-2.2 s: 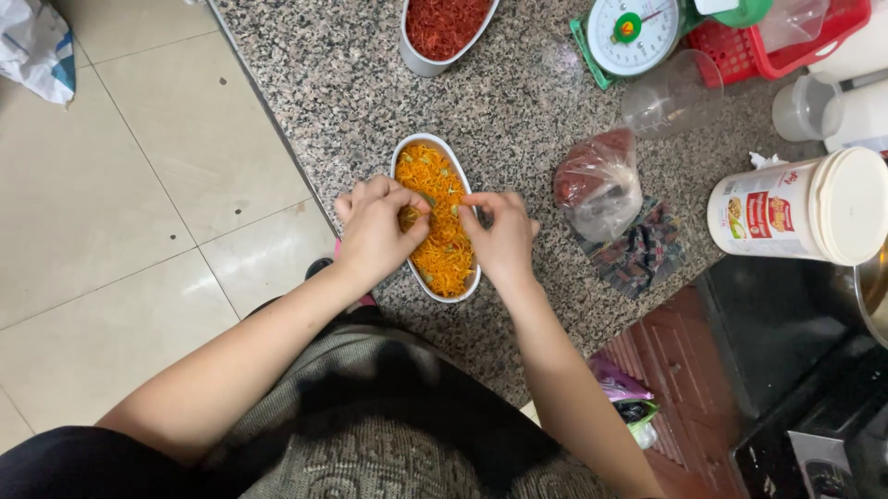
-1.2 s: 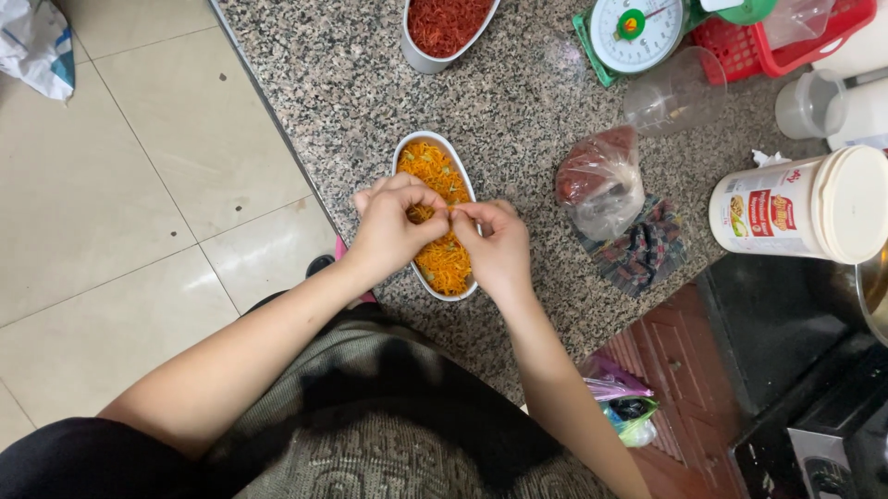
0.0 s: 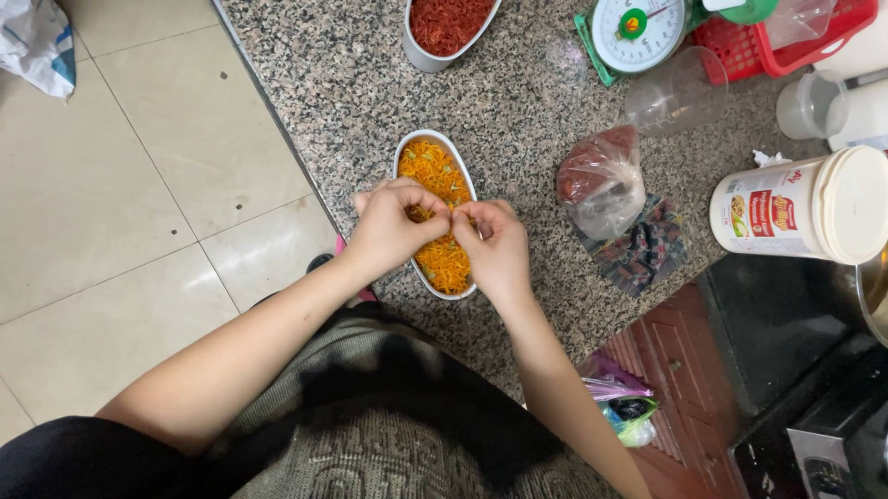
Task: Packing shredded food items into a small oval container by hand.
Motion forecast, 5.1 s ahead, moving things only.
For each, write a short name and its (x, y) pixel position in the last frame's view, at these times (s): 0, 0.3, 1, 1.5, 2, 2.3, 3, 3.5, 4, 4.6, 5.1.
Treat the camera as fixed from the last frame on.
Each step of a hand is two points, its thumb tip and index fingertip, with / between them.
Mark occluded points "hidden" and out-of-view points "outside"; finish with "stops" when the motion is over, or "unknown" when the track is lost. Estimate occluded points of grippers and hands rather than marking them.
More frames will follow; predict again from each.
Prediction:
left hand: (446, 221)/(439, 216) (443, 218)/(443, 215) (444, 230)/(438, 226) (421, 223)/(412, 221) (421, 224)/(410, 223) (406, 211)/(402, 198) (421, 226)/(429, 214) (414, 206)/(411, 194) (421, 216)/(424, 204) (446, 216)/(439, 213) (444, 217)/(437, 214)
right hand: (457, 219)/(457, 216) (467, 214)/(467, 210) (457, 225)/(460, 223) (445, 204)/(451, 199) (455, 198)/(428, 197) (473, 246)/(457, 231) (440, 233)/(454, 212) (487, 234)/(478, 219) (457, 218)/(464, 208) (460, 217)/(459, 212) (454, 222)/(455, 216)

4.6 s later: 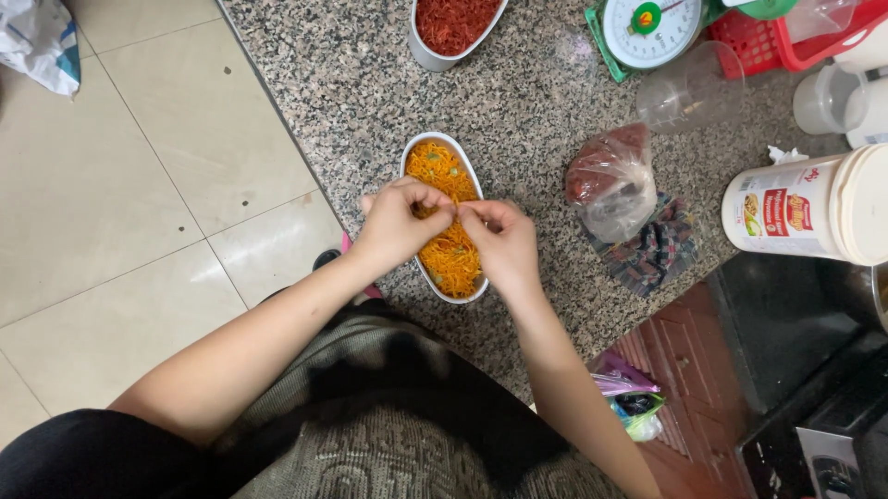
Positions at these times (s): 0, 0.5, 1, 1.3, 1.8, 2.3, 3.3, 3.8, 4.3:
left hand: (450, 213)/(443, 211) (448, 214)/(441, 211) (447, 216)/(441, 216) (447, 220)/(441, 217) (430, 209)/(425, 206) (419, 202)/(417, 195) (410, 198)/(412, 184) (412, 212)/(419, 191) (446, 197)/(442, 192)
right hand: (464, 214)/(463, 209) (458, 219)/(459, 213) (459, 220)/(458, 212) (457, 218)/(462, 210) (486, 208)/(489, 205) (460, 206)/(468, 204) (478, 262)/(470, 252) (453, 190)/(459, 183) (474, 192)/(472, 190)

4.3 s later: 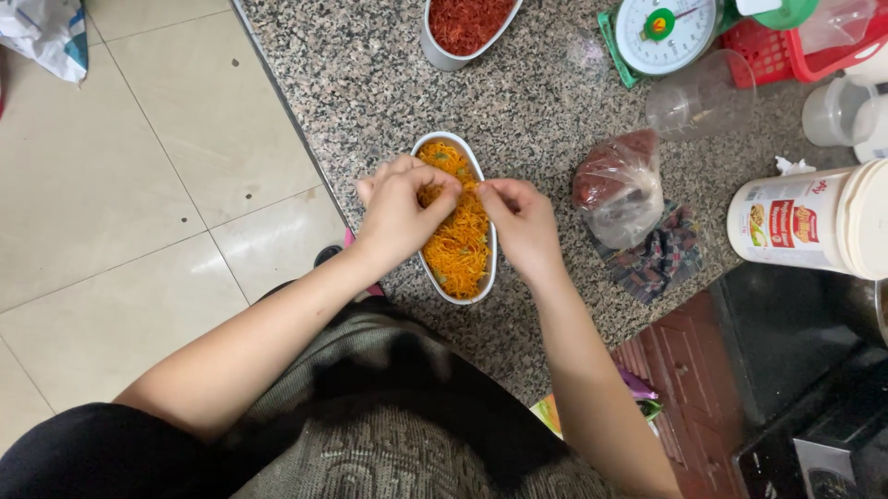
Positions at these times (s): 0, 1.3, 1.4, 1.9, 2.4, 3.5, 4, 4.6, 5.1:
orange shredded food: (459, 212) (462, 215) (462, 216) (461, 217) (454, 219) (455, 212) (452, 210) (450, 206) (443, 203)
left hand: (455, 196)/(452, 191) (464, 216)/(455, 209) (464, 216)/(455, 210) (462, 215)/(455, 210) (440, 198)/(434, 194) (430, 232)/(443, 233) (417, 215)/(436, 210) (413, 229)/(428, 211) (409, 228)/(412, 199)
right hand: (483, 192)/(481, 191) (473, 211)/(472, 205) (475, 208)/(471, 203) (474, 210)/(471, 202) (493, 256)/(484, 246) (496, 242)/(474, 213) (494, 213)/(468, 186) (493, 267)/(470, 241) (478, 232)/(477, 198)

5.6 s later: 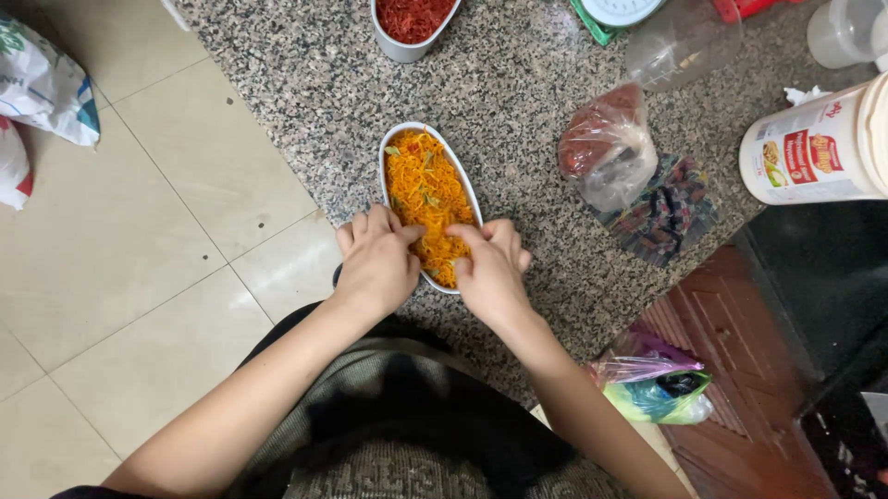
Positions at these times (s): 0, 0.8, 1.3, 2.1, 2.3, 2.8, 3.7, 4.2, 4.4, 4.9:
left hand: (410, 262)/(421, 233) (401, 250)/(413, 215) (388, 215)/(392, 191) (387, 198)/(387, 159) (391, 210)/(398, 178) (394, 261)/(398, 236) (405, 246)/(410, 228) (410, 256)/(407, 243) (406, 260)/(407, 248) (417, 276)/(415, 263)
right hand: (465, 267)/(451, 235) (455, 247)/(434, 215) (472, 218)/(452, 178) (459, 191)/(433, 146) (447, 198)/(418, 164) (477, 264)/(461, 224) (476, 272)/(465, 250) (472, 303)/(437, 283) (489, 296)/(457, 272) (465, 268)/(476, 251)

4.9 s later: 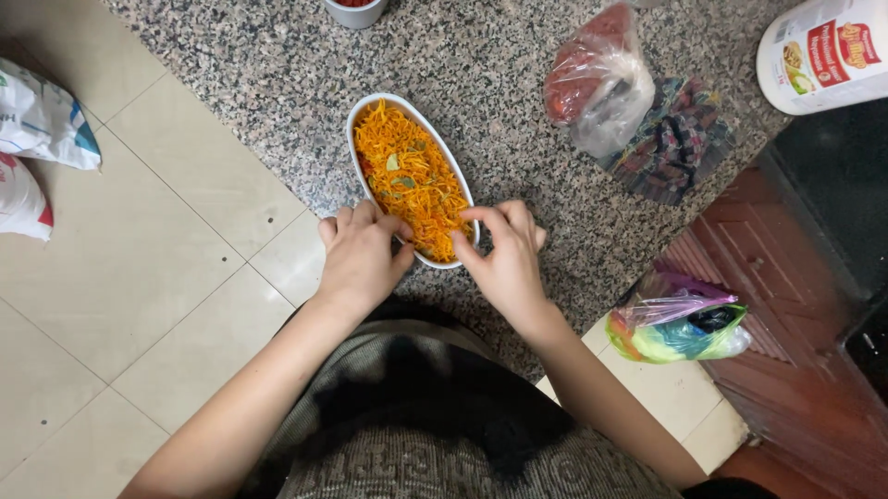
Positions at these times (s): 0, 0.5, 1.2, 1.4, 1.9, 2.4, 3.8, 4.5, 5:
left hand: (408, 253)/(405, 239) (441, 234)/(439, 221) (441, 237)/(431, 229) (432, 231)/(425, 224) (398, 203)/(402, 205) (408, 215)/(411, 225) (405, 211)/(404, 205) (420, 215)/(428, 219) (411, 212)/(419, 212)
right hand: (456, 238)/(465, 219) (460, 234)/(464, 222) (454, 233)/(461, 224) (461, 230)/(466, 220) (459, 232)/(459, 218) (450, 229)/(454, 222) (434, 205)/(437, 197) (439, 211)/(440, 207) (428, 226)/(430, 211)

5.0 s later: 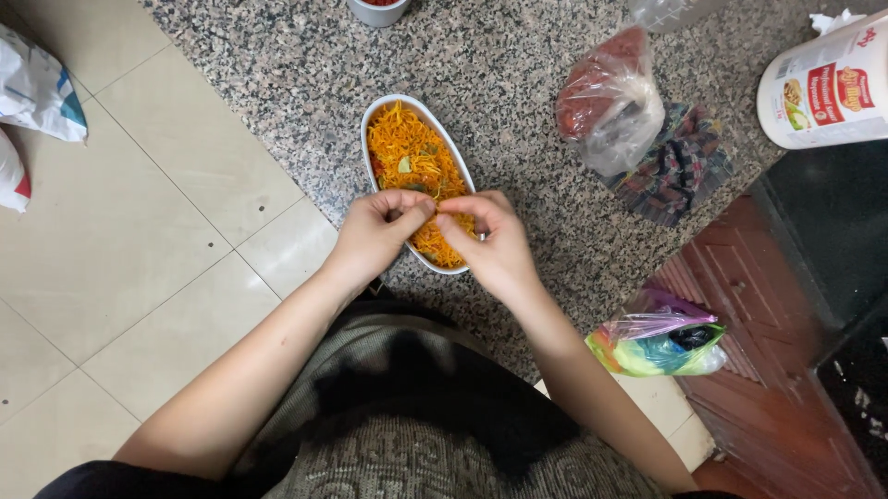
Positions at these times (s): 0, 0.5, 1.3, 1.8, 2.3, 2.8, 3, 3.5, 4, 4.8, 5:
left hand: (425, 208)/(432, 209) (421, 230)/(418, 216) (387, 217)/(383, 204) (352, 219)/(352, 209) (362, 245)/(349, 235) (425, 225)/(418, 213) (437, 235)/(431, 221) (438, 238)/(430, 228) (432, 223)/(435, 223) (418, 214)/(422, 204) (432, 217)/(419, 217)
right hand: (442, 224)/(445, 208) (463, 230)/(466, 210) (470, 211)/(460, 187) (457, 204)/(471, 200) (466, 206)/(459, 206) (455, 227)/(457, 220) (453, 230)/(457, 220) (450, 234)/(453, 223) (460, 218)/(462, 217) (471, 220)/(466, 201) (475, 238)/(472, 223)

